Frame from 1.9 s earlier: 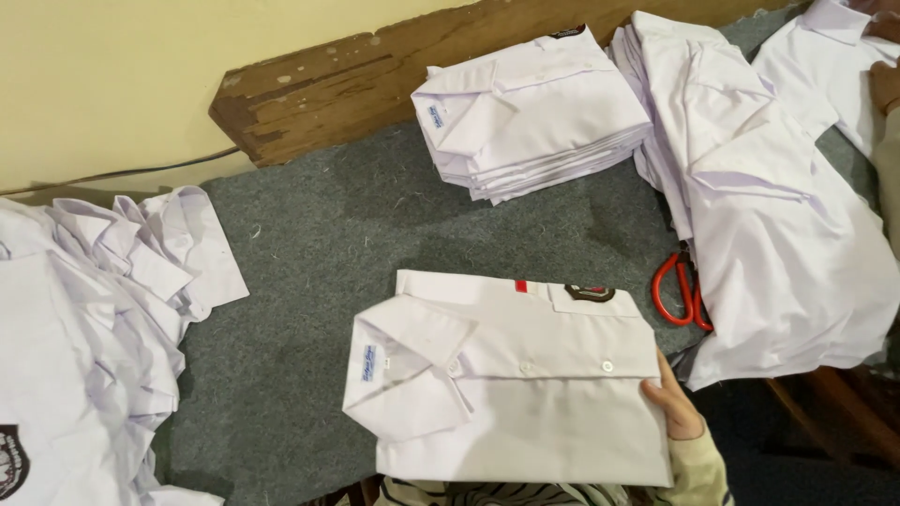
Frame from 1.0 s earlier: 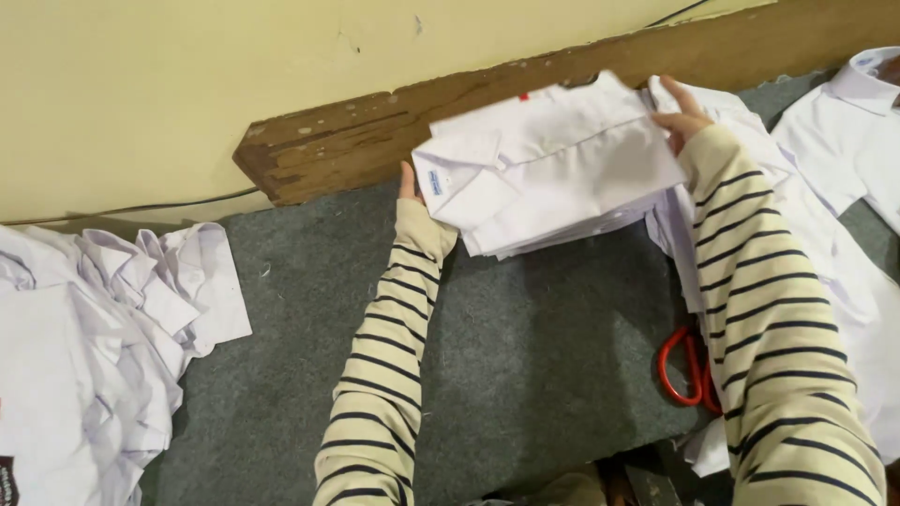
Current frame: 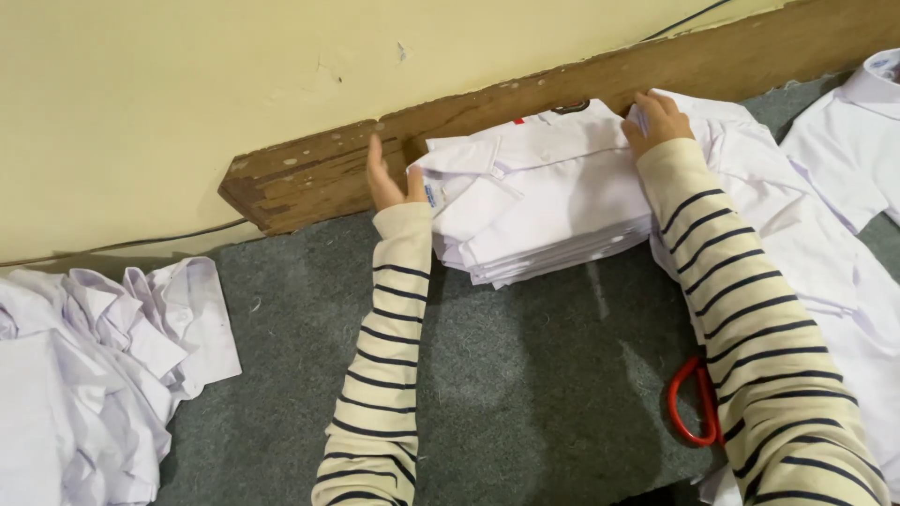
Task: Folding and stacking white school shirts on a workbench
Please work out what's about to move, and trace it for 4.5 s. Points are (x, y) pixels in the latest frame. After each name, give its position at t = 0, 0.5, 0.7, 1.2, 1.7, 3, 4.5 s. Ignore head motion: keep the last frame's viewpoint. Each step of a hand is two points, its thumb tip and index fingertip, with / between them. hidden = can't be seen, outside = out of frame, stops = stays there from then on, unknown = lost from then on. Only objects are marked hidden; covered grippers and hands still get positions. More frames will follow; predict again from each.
unbuttoned white school shirt with badge: (28, 422) (28, 422) (28, 422) (28, 422) (28, 422) (28, 422) outside
left hand: (417, 168)/(371, 136) (511, 188)/(496, 159) (511, 188)/(497, 160) (509, 189)/(492, 160) (499, 176)/(476, 168) (518, 185)/(475, 164) outside
right hand: (625, 125)/(637, 97) (564, 125)/(565, 122) (572, 138)/(582, 117) (568, 140)/(590, 114) (590, 153)/(594, 124) (570, 136)/(586, 119) (227, 493)/(200, 477)

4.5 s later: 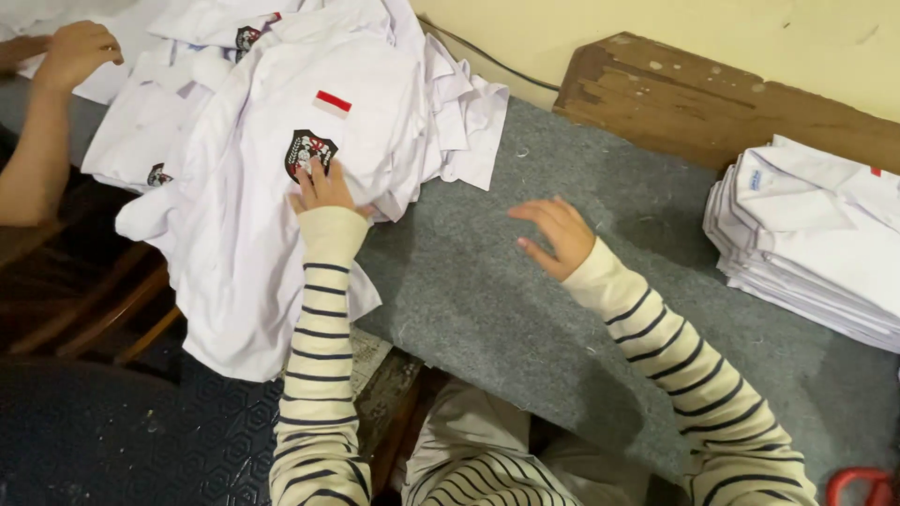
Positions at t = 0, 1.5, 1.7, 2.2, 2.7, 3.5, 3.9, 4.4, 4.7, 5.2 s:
unbuttoned white school shirt with badge: (274, 197) (655, 341) (643, 344) (620, 354) (589, 378) (619, 358) (623, 358) (639, 338) (633, 343) (624, 351)
left hand: (370, 211)/(335, 163) (645, 455)/(653, 420) (532, 316)/(520, 278) (494, 370)/(492, 364) (554, 260)/(535, 229) (585, 187)/(577, 197) (576, 214)/(568, 220) (614, 231)/(603, 232) (601, 228)/(587, 234) (566, 201)/(547, 217)
right hand: (520, 236)/(511, 213) (792, 336)/(822, 307) (733, 423)/(742, 398) outside (599, 349)/(618, 319) (828, 311)/(824, 317) (808, 324)/(811, 331) (625, 273)/(652, 206) (606, 265)/(624, 247) (761, 302)/(785, 299)

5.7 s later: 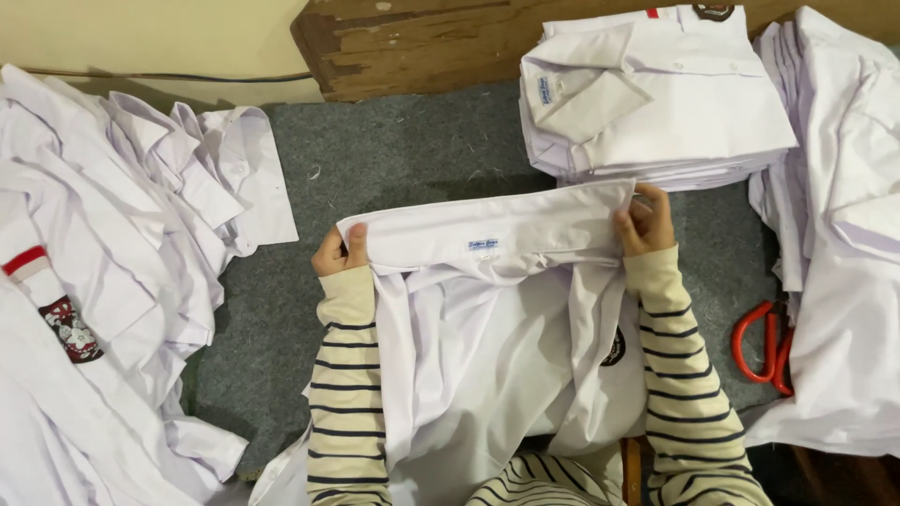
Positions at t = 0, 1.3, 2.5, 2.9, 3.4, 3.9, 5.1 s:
left hand: (360, 226)/(356, 249) (395, 251)/(374, 221) (392, 252)/(371, 222) (391, 251)/(371, 221) (391, 253)/(370, 223) (390, 253)/(368, 226) (382, 239)/(379, 243)
right hand: (620, 209)/(633, 183) (599, 238)/(611, 204) (600, 233)/(616, 201) (599, 231)/(616, 202) (603, 232)/(617, 202) (607, 232)/(618, 206) (611, 221)/(617, 224)

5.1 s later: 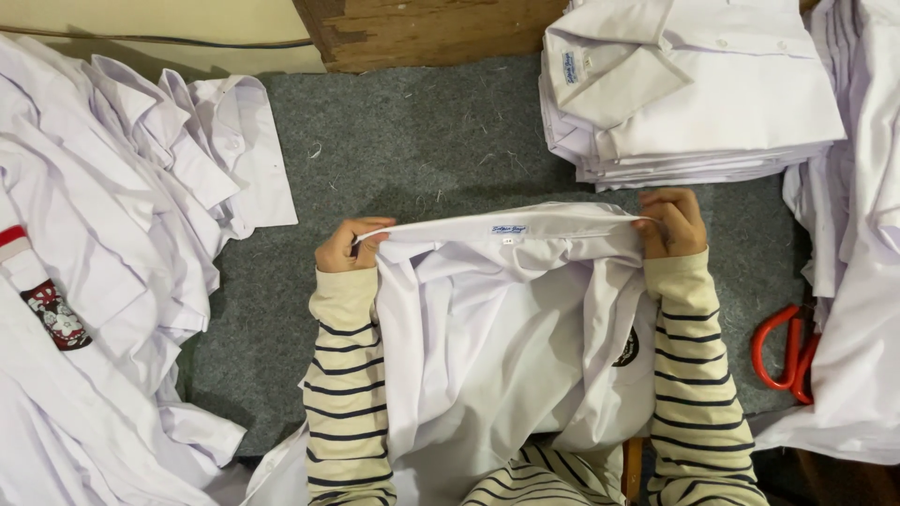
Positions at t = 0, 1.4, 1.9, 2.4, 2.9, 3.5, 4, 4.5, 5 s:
left hand: (386, 228)/(383, 231) (515, 220)/(502, 207) (517, 220)/(507, 210) (515, 215)/(509, 215) (499, 205)/(488, 206) (497, 204)/(481, 203) (496, 202)/(481, 200) (496, 202)/(484, 199) (499, 204)/(489, 198)
right hand: (635, 217)/(640, 219) (628, 212)/(628, 213) (555, 239)/(565, 206) (523, 220)/(537, 212) (590, 216)/(600, 214) (608, 217)/(617, 208) (628, 206)/(632, 194) (626, 205)/(637, 197) (619, 203)/(628, 204)

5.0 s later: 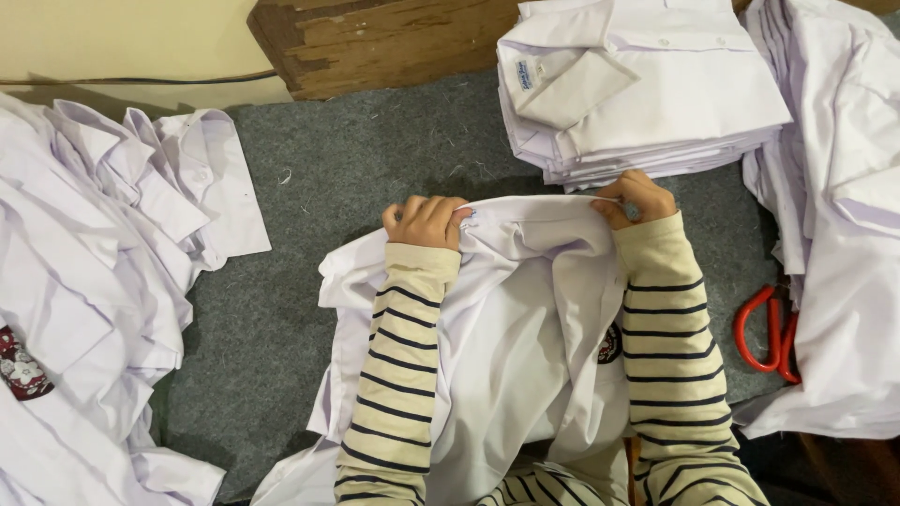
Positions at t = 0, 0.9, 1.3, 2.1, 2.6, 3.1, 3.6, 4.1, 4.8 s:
left hand: (472, 212)/(463, 208) (553, 208)/(538, 209) (556, 210)/(543, 210) (526, 201)/(512, 200) (408, 228)/(405, 221) (414, 221)/(405, 219) (391, 239)/(389, 229) (356, 255)/(351, 243) (463, 224)/(460, 195)
right hand: (590, 201)/(599, 201) (567, 208)/(575, 205) (553, 213)/(562, 205) (594, 205)/(611, 201) (604, 194)/(619, 193) (563, 206)/(573, 185) (480, 207)/(489, 205) stops

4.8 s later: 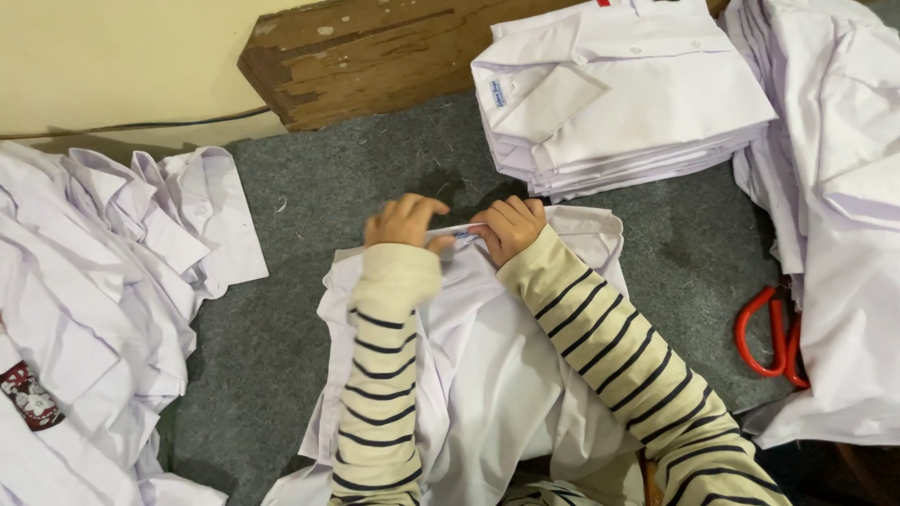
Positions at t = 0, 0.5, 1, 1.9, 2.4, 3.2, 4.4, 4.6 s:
unbuttoned white school shirt with badge: (478, 349) (483, 340) (483, 354) (471, 377) (470, 373) (486, 370) (501, 339) (489, 336)
left hand: (448, 241)/(443, 213) (451, 209)/(441, 206) (458, 231)/(458, 229) (452, 224)/(451, 203) (436, 220)/(430, 207) (434, 224)/(432, 204) (463, 178)/(464, 177) (460, 191)/(472, 186)
right hand: (464, 227)/(477, 223) (552, 263)/(569, 204) (577, 381)/(595, 343) (580, 405)/(572, 390) (560, 305)/(560, 256) (639, 288)/(631, 255) (769, 215)/(793, 197) (716, 305)/(731, 286)

